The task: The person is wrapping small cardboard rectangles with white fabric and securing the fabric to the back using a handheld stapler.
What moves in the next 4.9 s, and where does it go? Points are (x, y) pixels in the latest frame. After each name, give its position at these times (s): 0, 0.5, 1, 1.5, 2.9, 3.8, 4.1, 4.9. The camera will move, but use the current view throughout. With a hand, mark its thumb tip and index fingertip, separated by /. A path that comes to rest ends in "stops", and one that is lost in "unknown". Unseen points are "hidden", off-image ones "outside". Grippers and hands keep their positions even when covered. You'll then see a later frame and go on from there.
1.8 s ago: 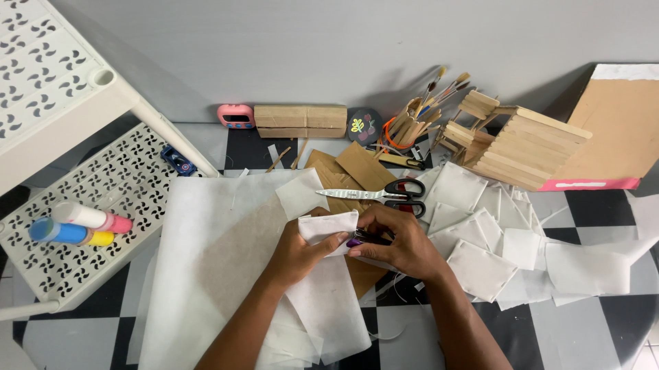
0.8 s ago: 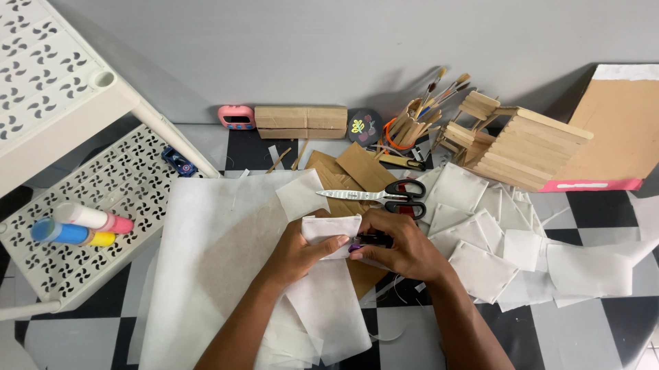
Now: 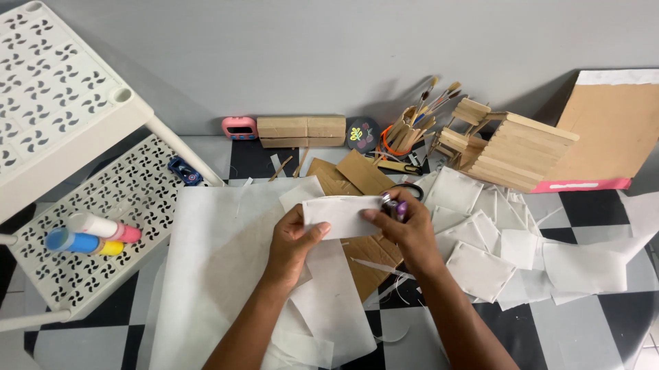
cardboard rectangle wrapped in white fabric: (341, 217) (356, 222) (333, 228) (327, 221) (342, 229) (327, 210) (320, 206) (314, 204)
small purple stapler: (393, 208) (395, 238) (380, 227) (376, 226) (394, 235) (391, 230) (381, 233) (369, 246)
left hand: (328, 223)/(317, 220) (355, 246)/(348, 238) (344, 230)/(333, 235) (339, 226)/(330, 230) (342, 236)/(343, 226) (356, 239)/(334, 209) (344, 234)/(323, 209) (348, 229)/(324, 210)
right hand: (364, 214)/(376, 202) (369, 234)/(376, 231) (352, 228)/(360, 222) (350, 229)/(355, 221) (370, 229)/(375, 222) (365, 220)/(370, 225) (353, 233)/(357, 222) (350, 232)/(355, 227)

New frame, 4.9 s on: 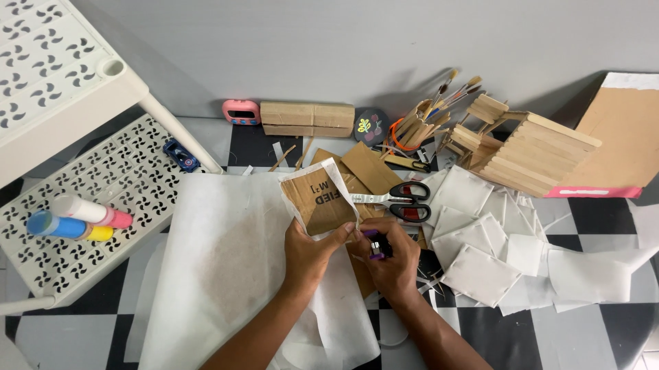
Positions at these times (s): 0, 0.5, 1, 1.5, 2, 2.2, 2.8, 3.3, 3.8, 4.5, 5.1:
cardboard rectangle wrapped in white fabric: (319, 198) (319, 197) (319, 197) (323, 198) (320, 200) (320, 200) (315, 197) (312, 197) (314, 200) (331, 197) (339, 186)
small purple stapler: (376, 246) (371, 246) (387, 234) (390, 231) (384, 230) (379, 238) (366, 252) (362, 258) (375, 237) (366, 254) (382, 243)
left hand: (354, 226)/(329, 205) (350, 223)/(330, 199) (348, 221)/(329, 197) (354, 229)/(327, 203) (357, 225)/(333, 208) (355, 225)/(333, 204) (344, 223)/(321, 197) (349, 225)/(325, 195) (351, 225)/(325, 196) (365, 232)/(352, 236) (347, 227)/(346, 230)
right hand: (356, 230)/(362, 225) (355, 229)/(356, 228) (365, 224)/(370, 216) (367, 223)/(372, 214) (361, 225)/(368, 217) (356, 225)/(362, 220) (356, 233)/(350, 226) (350, 245)/(345, 238) (349, 230)/(353, 228) (357, 240)/(362, 234) (355, 239)/(371, 227)

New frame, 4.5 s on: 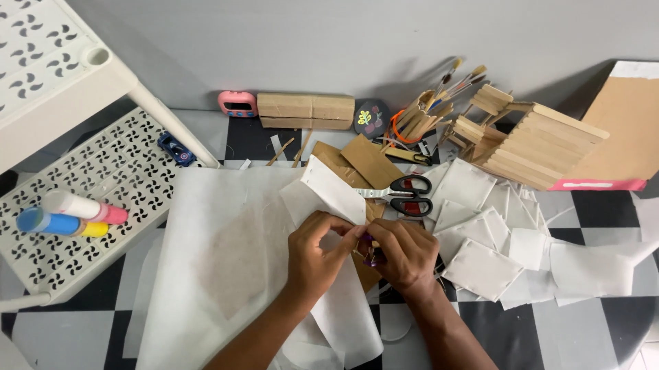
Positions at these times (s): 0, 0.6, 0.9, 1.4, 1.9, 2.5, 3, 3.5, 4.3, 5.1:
cardboard rectangle wrapped in white fabric: (334, 191) (342, 180) (341, 179) (338, 185) (344, 192) (344, 192) (346, 200) (349, 206) (349, 199) (352, 194)
small purple stapler: (369, 250) (385, 239) (371, 232) (357, 235) (359, 233) (360, 230) (360, 236) (359, 237) (363, 232) (398, 214)
left hand: (368, 227)/(355, 231) (350, 222)/(348, 225) (351, 222)/(348, 222) (349, 219)/(346, 220) (353, 225)/(347, 224) (351, 222)/(343, 222) (348, 226)/(343, 223) (349, 224)/(347, 220) (352, 221)/(349, 220) (343, 221)/(346, 218)
right hand: (360, 235)/(366, 230) (358, 234)/(374, 222) (370, 242)/(360, 223) (351, 249)/(360, 222) (353, 242)/(362, 218) (351, 238)/(361, 223) (350, 242)/(358, 226) (351, 243)/(361, 230) (352, 233)/(365, 233) (380, 214)/(390, 206)

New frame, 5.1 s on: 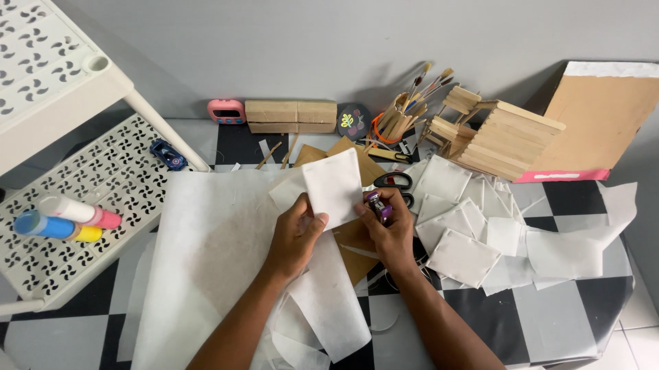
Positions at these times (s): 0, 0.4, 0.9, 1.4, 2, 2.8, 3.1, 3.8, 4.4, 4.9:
cardboard rectangle wrapped in white fabric: (334, 189) (347, 194) (355, 185) (331, 199) (335, 205) (349, 195) (339, 202) (318, 181) (337, 193) (337, 196)
small purple stapler: (378, 206) (369, 217) (377, 216) (366, 219) (378, 214) (374, 233) (346, 244) (361, 215) (346, 224) (348, 223)
left hand: (326, 214)/(329, 212) (325, 216)/(324, 214) (340, 240)/(342, 200) (345, 225)/(324, 193) (348, 231)/(329, 214) (338, 228)/(315, 209) (334, 217)/(339, 213) (316, 207)/(315, 201) (331, 215)/(328, 203) (333, 218)/(329, 201)
right hand: (361, 206)/(370, 198) (346, 216)/(358, 203) (360, 214)/(371, 215) (347, 220)/(354, 214) (350, 215)/(358, 208) (366, 213)/(367, 213) (349, 223)/(343, 224) (360, 223)/(359, 209) (347, 230)/(345, 219) (349, 229)/(346, 217)

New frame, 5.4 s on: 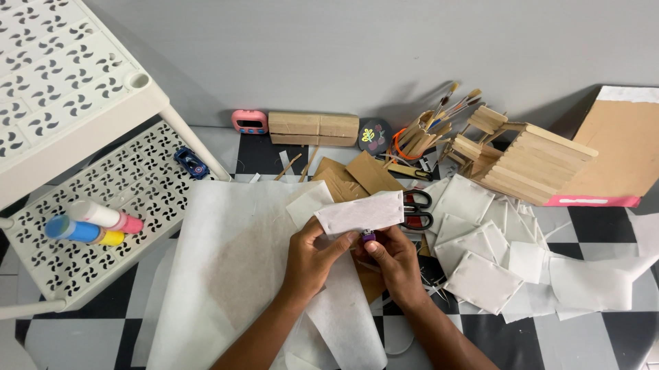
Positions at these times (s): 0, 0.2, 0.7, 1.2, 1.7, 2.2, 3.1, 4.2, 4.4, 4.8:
cardboard rectangle wrapped in white fabric: (359, 213) (363, 211) (330, 193) (351, 206) (361, 210) (365, 217) (366, 221) (359, 214) stops
small purple stapler: (369, 237) (372, 236) (381, 222) (400, 227) (414, 226) (418, 226) (407, 224) (399, 222) stops
left hand: (362, 234)/(354, 229) (359, 233)/(352, 229) (335, 220)/(328, 210) (349, 228)/(337, 216) (351, 230)/(340, 215) (345, 226)/(344, 218) (343, 225)/(337, 202) (337, 219)/(332, 202) (334, 217)/(329, 199) (342, 223)/(334, 202)
right hand: (366, 242)/(363, 232) (369, 240)/(365, 232) (382, 230)/(376, 214) (378, 233)/(386, 222) (391, 226)/(401, 215) (395, 221)/(403, 212) (390, 220)/(387, 219) (384, 216)/(380, 215) stops

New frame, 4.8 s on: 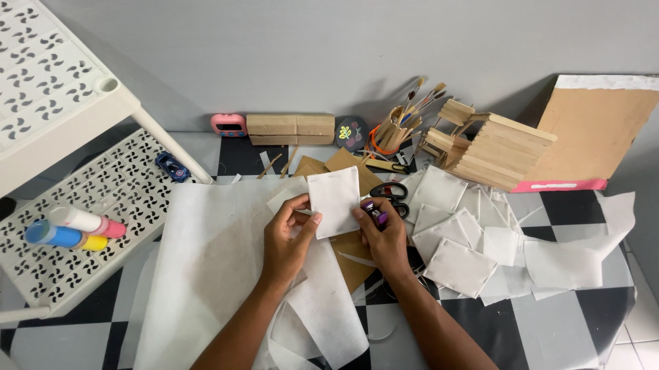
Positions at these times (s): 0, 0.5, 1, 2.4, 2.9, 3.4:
cardboard rectangle wrapped in white fabric: (335, 202) (335, 229) (333, 208) (341, 196) (331, 205) (331, 208)
small purple stapler: (374, 213) (370, 221) (384, 222) (398, 214) (387, 219) (385, 221)
left hand: (318, 216)/(311, 197) (319, 220)/(318, 232) (317, 223)/(311, 217) unknown
right hand: (356, 209)/(358, 208) (358, 219)/(354, 206) (361, 217)/(363, 217) (374, 206)/(384, 197) (363, 213)/(371, 205) (362, 217)/(369, 209)

